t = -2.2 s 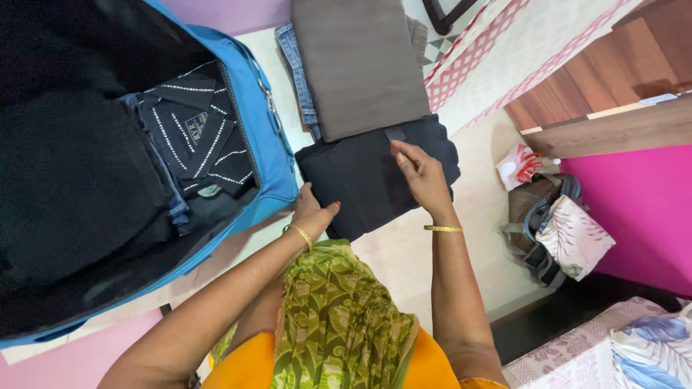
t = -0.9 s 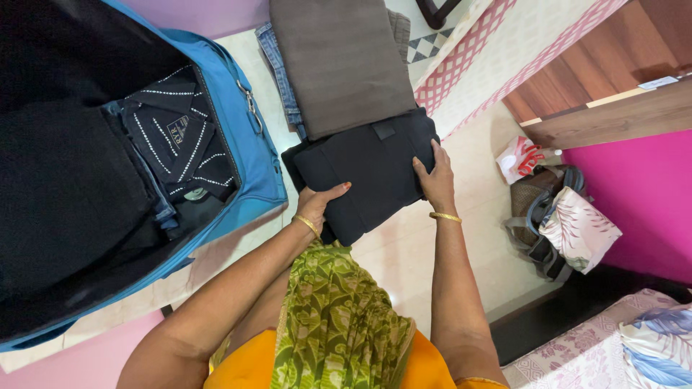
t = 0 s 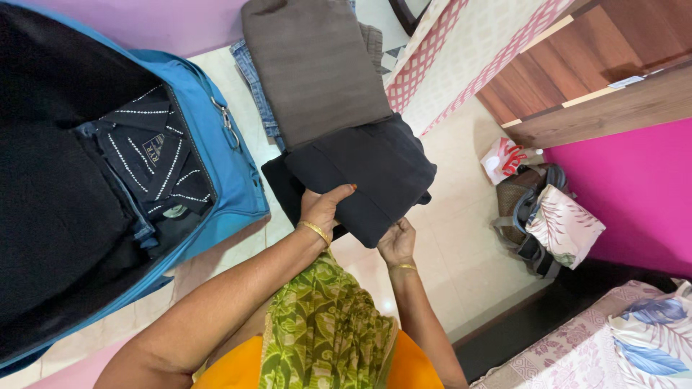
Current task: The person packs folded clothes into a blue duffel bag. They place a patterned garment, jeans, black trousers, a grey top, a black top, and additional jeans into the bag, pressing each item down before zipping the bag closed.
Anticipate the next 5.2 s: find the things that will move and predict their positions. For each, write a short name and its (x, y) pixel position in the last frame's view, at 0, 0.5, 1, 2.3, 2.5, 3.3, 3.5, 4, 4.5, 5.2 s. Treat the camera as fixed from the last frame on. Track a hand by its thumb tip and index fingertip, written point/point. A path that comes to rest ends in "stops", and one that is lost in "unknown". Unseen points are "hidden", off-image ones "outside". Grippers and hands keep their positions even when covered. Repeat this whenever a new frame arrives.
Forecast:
folded black trousers with square patch: (362, 176) (353, 187) (353, 202) outside outside (65, 130) (48, 136) (19, 95) (99, 115) (37, 113)
left hand: (353, 186)/(344, 172) (334, 203)/(332, 190) (314, 225)/(313, 197) outside outside (29, 163)/(43, 157) (10, 176)/(35, 171) (53, 198)/(107, 210) (180, 198)/(175, 237) (63, 91)/(39, 38)
right hand: (400, 216)/(392, 211) (398, 177)/(370, 161) (416, 175)/(388, 158) (100, 102)/(95, 105) (85, 112)/(94, 121) (143, 101)/(169, 80) (140, 102)/(160, 87) (62, 27)/outside (105, 57)/(98, 23) (71, 89)/(28, 40)

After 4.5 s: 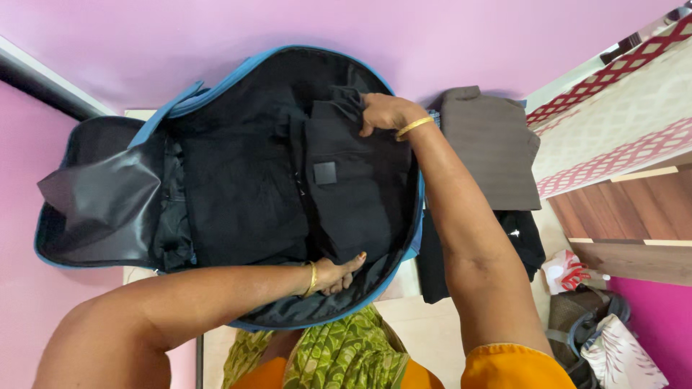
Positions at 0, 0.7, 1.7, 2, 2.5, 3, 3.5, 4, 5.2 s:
folded black trousers with square patch: (351, 182) (360, 197) stops
left hand: (364, 256)/(344, 285) (340, 160)/(345, 122) (389, 172)/(385, 140) (318, 124)/(308, 106) (328, 134)/(321, 108) (356, 277)/(381, 248) (356, 265)/(371, 217) (365, 248)/(367, 208) (438, 177)/(436, 177)
right hand: (364, 137)/(361, 109) (355, 164)/(356, 130) (406, 141)/(407, 126) (339, 251)/(312, 231) (330, 251)/(329, 233) (337, 172)/(341, 133) (337, 181)/(354, 137) (360, 183)/(372, 149) (495, 209)/(486, 198)

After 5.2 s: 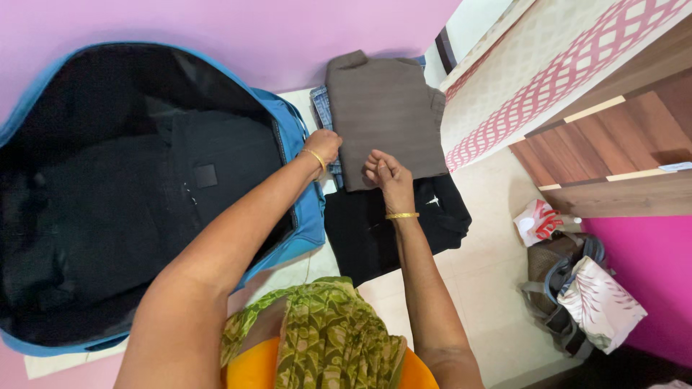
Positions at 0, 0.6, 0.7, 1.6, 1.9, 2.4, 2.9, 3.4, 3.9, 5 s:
folded grey top: (386, 121) (386, 121) (386, 126) (405, 124) (427, 132) (422, 130) (330, 150) (215, 181) (138, 189) (129, 206)
left hand: (338, 141)/(339, 141) (354, 128)/(342, 136) (362, 125)/(351, 128) (412, 120)/(403, 93) (451, 120)/(444, 87) (437, 129)/(440, 86) (293, 136)/(301, 89) (122, 196)/(129, 141) (79, 203)/(66, 165) (143, 289)/(162, 255)
right hand: (381, 160)/(375, 151) (401, 172)/(393, 163) (403, 172)/(395, 163) (457, 178)/(452, 169) (447, 178)/(429, 166) (446, 175)/(405, 155) (370, 181)/(377, 141) (268, 180)/(275, 127) (166, 183)/(167, 117) (198, 190)/(197, 154)

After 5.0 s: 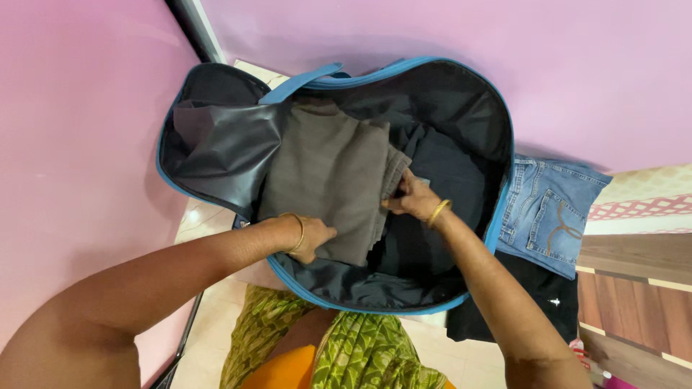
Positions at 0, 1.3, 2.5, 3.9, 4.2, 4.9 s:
folded grey top: (330, 182) (356, 253) stops
left hand: (310, 261)/(330, 238) (368, 251)/(361, 240) (372, 267)/(401, 270) (509, 257)/(505, 260) (550, 300)/(551, 305) (508, 351)/(510, 337)
right hand: (386, 202)/(399, 170) (305, 145)/(303, 109) (359, 183)/(352, 153) (514, 263)/(513, 244) (565, 310)/(561, 288) (550, 353)/(547, 334)

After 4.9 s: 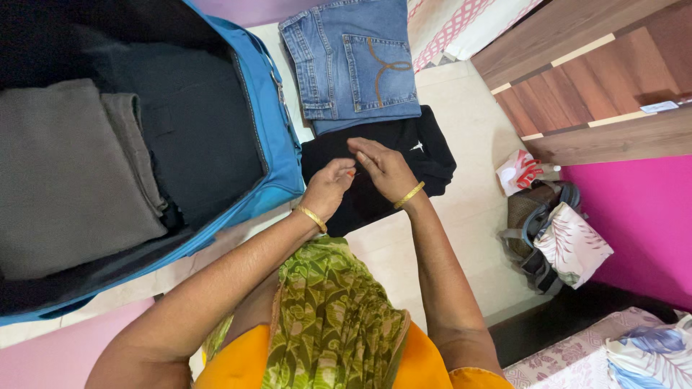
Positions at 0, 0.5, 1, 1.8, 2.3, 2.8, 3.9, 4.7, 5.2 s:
black zip-neck top: (376, 171) (376, 171) (390, 170) (432, 195) (502, 185) (475, 188) (322, 165) (84, 134) (161, 91)
left hand: (350, 178)/(353, 165) (345, 201)/(315, 190) (342, 186)/(330, 195) (393, 197)/(386, 183) (481, 175)/(476, 152) (472, 185)/(473, 161) (255, 169)/(257, 130) (59, 170)/(34, 121) (159, 168)/(195, 169)
right hand: (359, 157)/(352, 141) (385, 177)/(381, 166) (387, 179)/(381, 169) (439, 185)/(437, 174) (446, 246)/(426, 240) (450, 186)/(435, 167) (459, 141)/(422, 115) (232, 55)/(224, 25) outside

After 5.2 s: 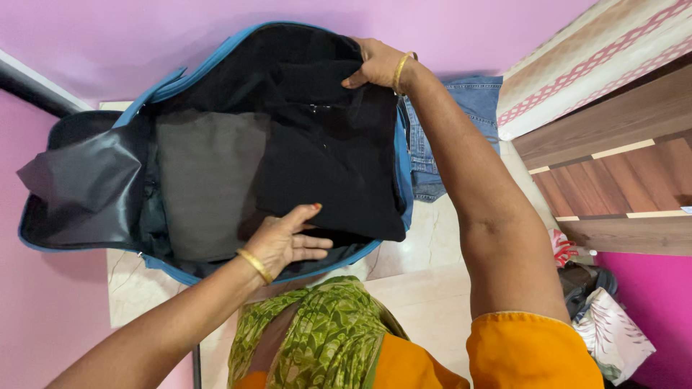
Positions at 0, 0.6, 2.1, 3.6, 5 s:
black zip-neck top: (330, 151) (332, 161) (319, 165) stops
left hand: (310, 207)/(321, 211) (331, 234)/(329, 210) (352, 247)/(368, 212) (351, 247)/(368, 215) (361, 244)/(365, 202)
right hand: (346, 88)/(334, 49) (332, 92)/(336, 49) (316, 110)/(341, 85) (291, 123)/(300, 119) (332, 130)/(340, 102)

